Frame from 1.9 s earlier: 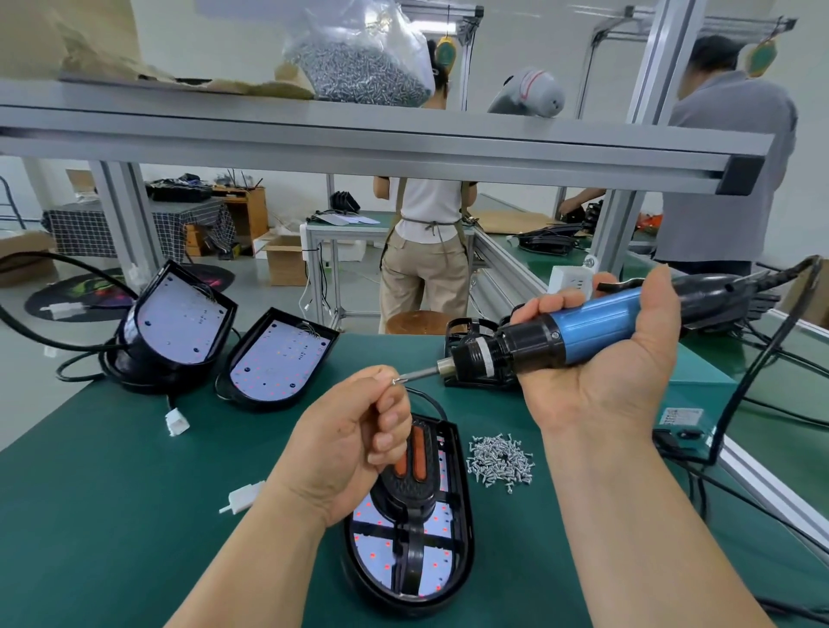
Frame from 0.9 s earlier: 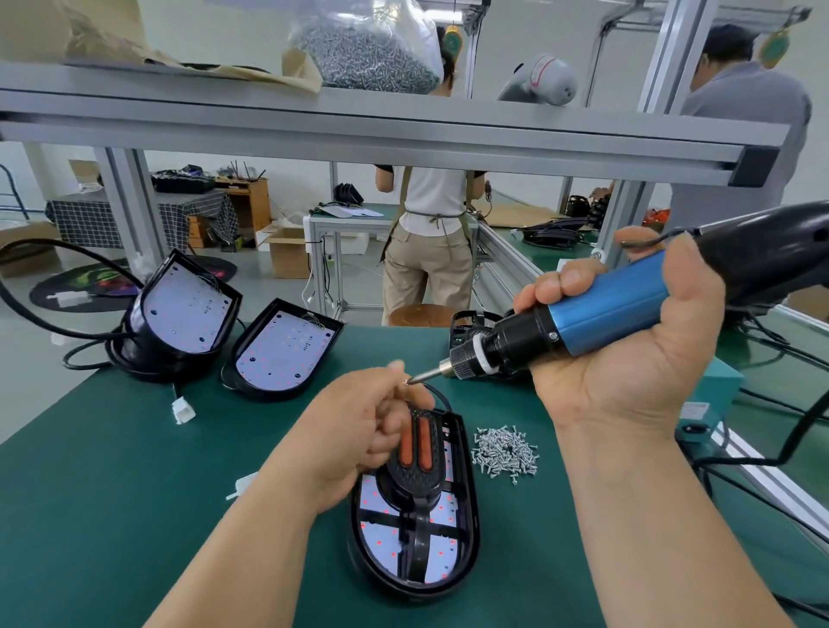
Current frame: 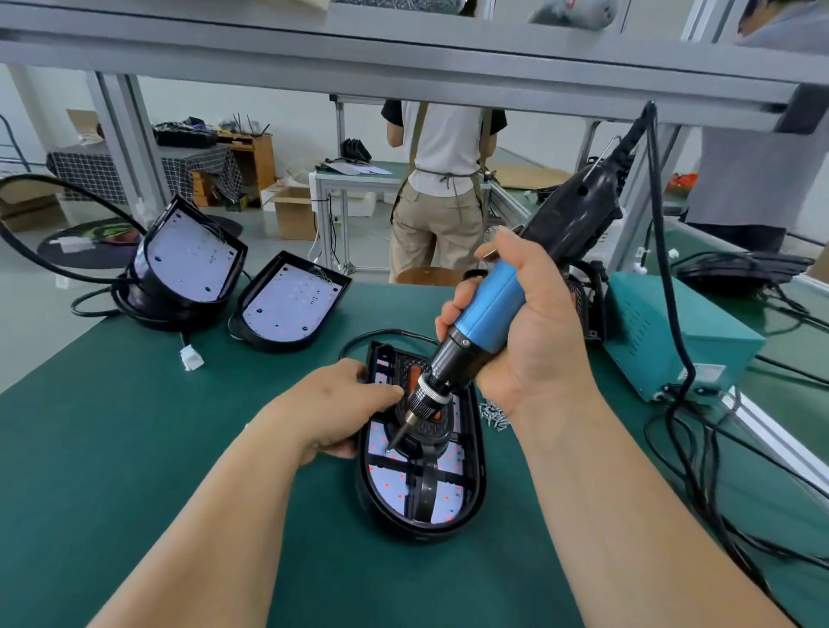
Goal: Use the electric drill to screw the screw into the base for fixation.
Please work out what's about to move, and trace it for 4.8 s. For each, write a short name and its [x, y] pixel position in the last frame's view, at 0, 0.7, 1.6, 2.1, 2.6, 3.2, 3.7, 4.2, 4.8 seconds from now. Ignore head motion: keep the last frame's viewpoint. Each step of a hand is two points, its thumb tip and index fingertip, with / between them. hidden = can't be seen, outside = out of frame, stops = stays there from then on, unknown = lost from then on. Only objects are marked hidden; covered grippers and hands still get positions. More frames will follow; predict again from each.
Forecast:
blue and black electric screwdriver: [495, 308] [506, 300] [597, 284] [596, 274] [530, 299] [491, 316] [446, 329] [454, 318] [452, 323]
small silver screw: [387, 448] [384, 440] [407, 353] [418, 366] [401, 436] [383, 460] [369, 467] [377, 462] [379, 460]
left hand: [402, 390]/[393, 392] [401, 374]/[382, 372] [423, 360]/[415, 360] [424, 376]/[418, 373] [379, 332]/[350, 321] [397, 374]/[388, 351] [398, 398]/[400, 402] [421, 389]/[402, 374] [414, 397]/[401, 372]
right hand: [490, 239]/[483, 270] [510, 232]/[496, 259] [630, 218]/[597, 248] [621, 209]/[595, 225] [525, 237]/[517, 254] [474, 255]/[474, 278] [415, 269]/[433, 278] [425, 257]/[445, 277] [418, 264]/[435, 280]

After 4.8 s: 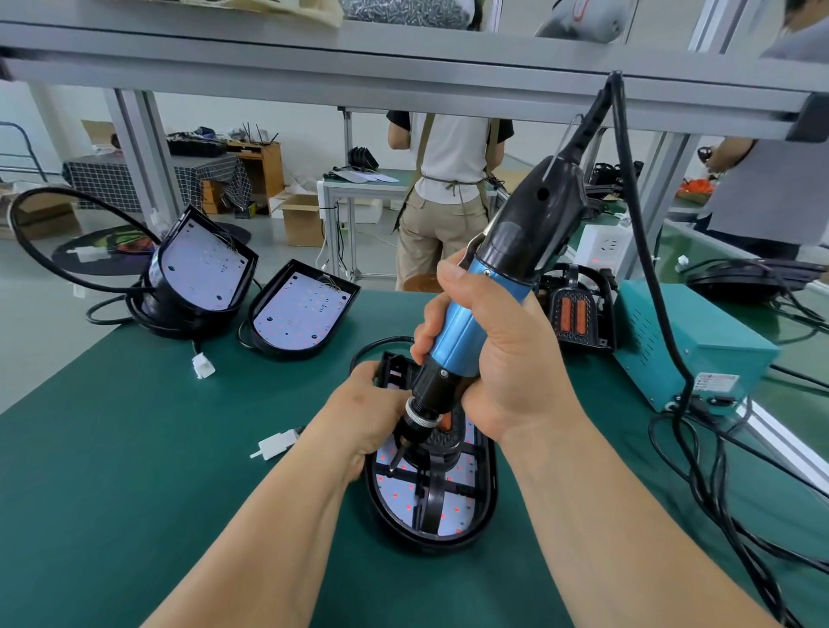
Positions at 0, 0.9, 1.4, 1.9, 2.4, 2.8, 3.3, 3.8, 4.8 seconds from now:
blue and black electric screwdriver: [464, 334] [469, 338] [467, 340] [465, 339] [456, 346] [463, 339] [491, 320] [643, 337] [621, 411]
left hand: [424, 406]/[410, 381] [424, 404]/[410, 379] [423, 404]/[410, 379] [423, 406]/[410, 379] [416, 396]/[404, 378] [424, 402]/[410, 379] [430, 395]/[409, 377] [427, 396]/[409, 379] [398, 350]/[360, 364]
right hand: [430, 276]/[447, 291] [434, 276]/[457, 296] [434, 275]/[454, 295] [431, 275]/[450, 295] [423, 283]/[444, 299] [433, 276]/[455, 299] [485, 238]/[480, 273] [628, 277]/[614, 310] [596, 395]/[625, 412]

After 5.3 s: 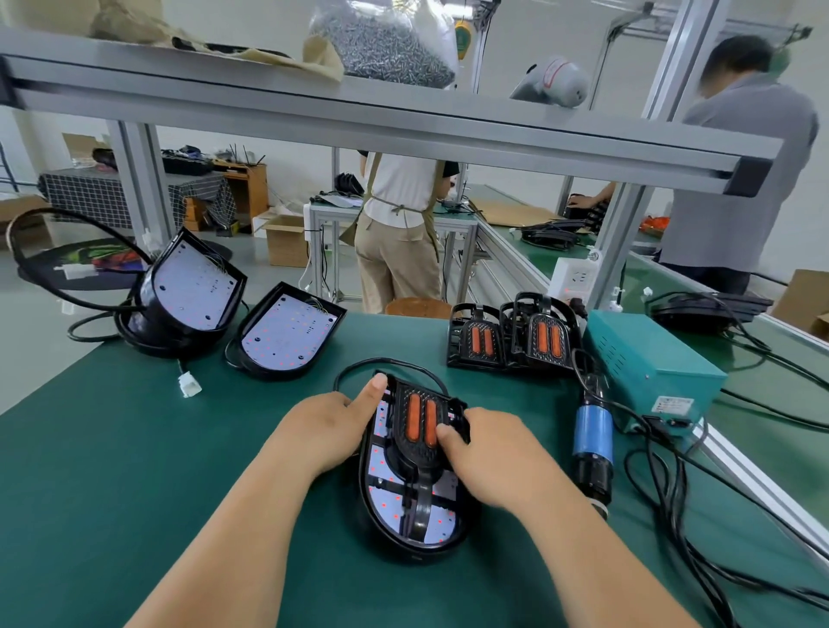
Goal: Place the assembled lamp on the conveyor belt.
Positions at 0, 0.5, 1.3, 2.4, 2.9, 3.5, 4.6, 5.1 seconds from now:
black lamp with orange-striped cover: [414, 461] [386, 435] [327, 366] [374, 395] [369, 389] [373, 392] [400, 394] [440, 372]
left hand: [380, 371]/[352, 433] [382, 417]/[383, 411] [315, 358]/[328, 349] [342, 346]/[375, 370] [279, 355]/[341, 358] [357, 385]/[308, 364] [359, 339]/[376, 330] [290, 350]/[293, 328]
right hand: [437, 416]/[457, 438] [432, 403]/[433, 387] [309, 525]/[323, 444] [315, 544]/[350, 557] [407, 399]/[424, 480] [391, 534]/[444, 540] [469, 357]/[421, 427] [465, 370]/[442, 403]

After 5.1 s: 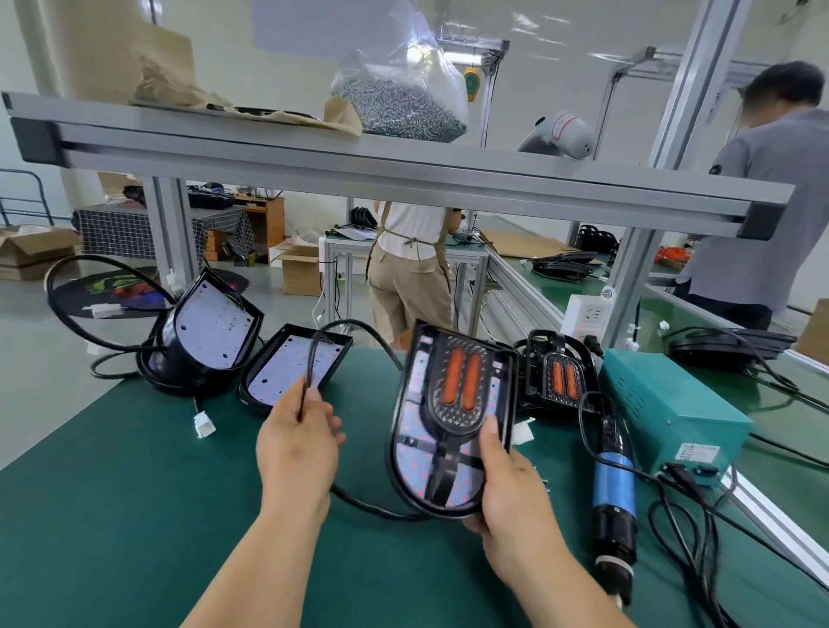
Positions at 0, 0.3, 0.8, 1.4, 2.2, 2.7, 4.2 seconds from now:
black lamp with orange-striped cover: [453, 417] [467, 403] [443, 413] [412, 408] [407, 426] [435, 449] [449, 465]
left hand: [304, 393]/[308, 370] [331, 424]/[288, 368] [343, 404]/[349, 417] [375, 402]/[391, 400] [365, 411]/[375, 398] [386, 442]/[404, 388] [399, 468]/[417, 401]
right hand: [479, 416]/[456, 449] [489, 407]/[449, 415] [469, 407]/[430, 423] [429, 422]/[419, 464] [476, 430]/[455, 427] [474, 410]/[458, 400] [505, 402]/[455, 404]

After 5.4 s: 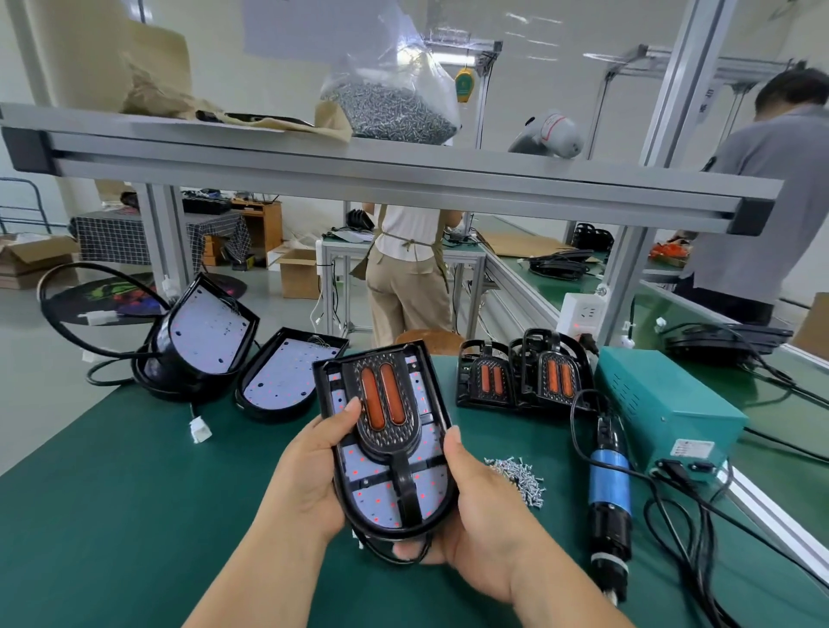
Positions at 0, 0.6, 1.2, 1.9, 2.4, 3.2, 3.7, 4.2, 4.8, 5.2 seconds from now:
black lamp with orange-striped cover: [389, 438] [405, 443] [447, 414] [438, 396] [734, 457] hidden hidden hidden hidden hidden
left hand: [362, 406]/[380, 404] [381, 408]/[390, 398] [428, 445]/[438, 422] [379, 391]/[429, 387] [646, 407]/[704, 414] unknown
right hand: [444, 426]/[391, 451] [465, 415]/[397, 422] [499, 413]/[459, 405] [486, 409]/[452, 397] outside/[769, 478] unknown

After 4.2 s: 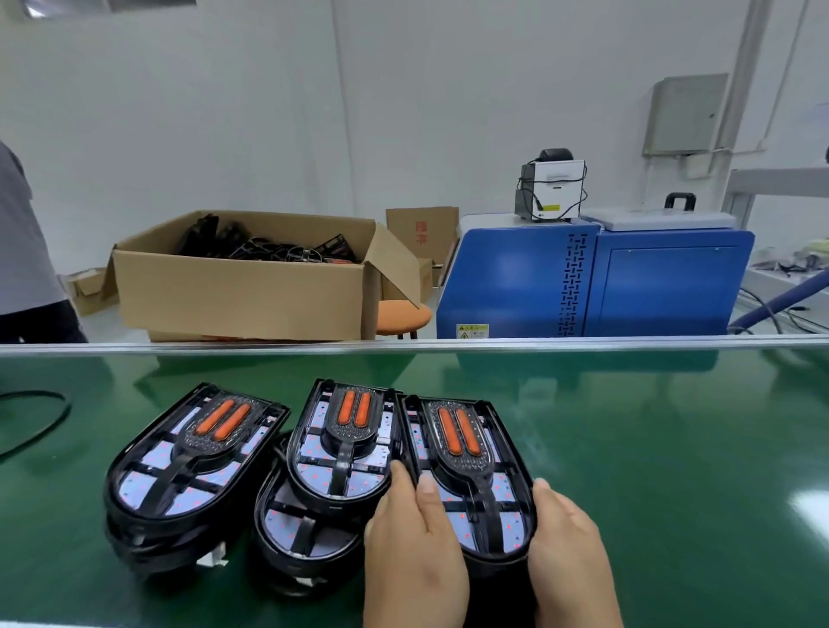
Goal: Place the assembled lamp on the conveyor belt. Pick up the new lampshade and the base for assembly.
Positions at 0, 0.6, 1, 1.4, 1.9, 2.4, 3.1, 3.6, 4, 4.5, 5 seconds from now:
left hand: [412, 464]/[382, 439] [424, 437]/[416, 448] [447, 437]/[425, 409] [342, 394]/[339, 388] outside unknown
right hand: [530, 477]/[501, 514] [518, 476]/[487, 494] [533, 463]/[522, 501] [409, 403]/[411, 369] outside unknown

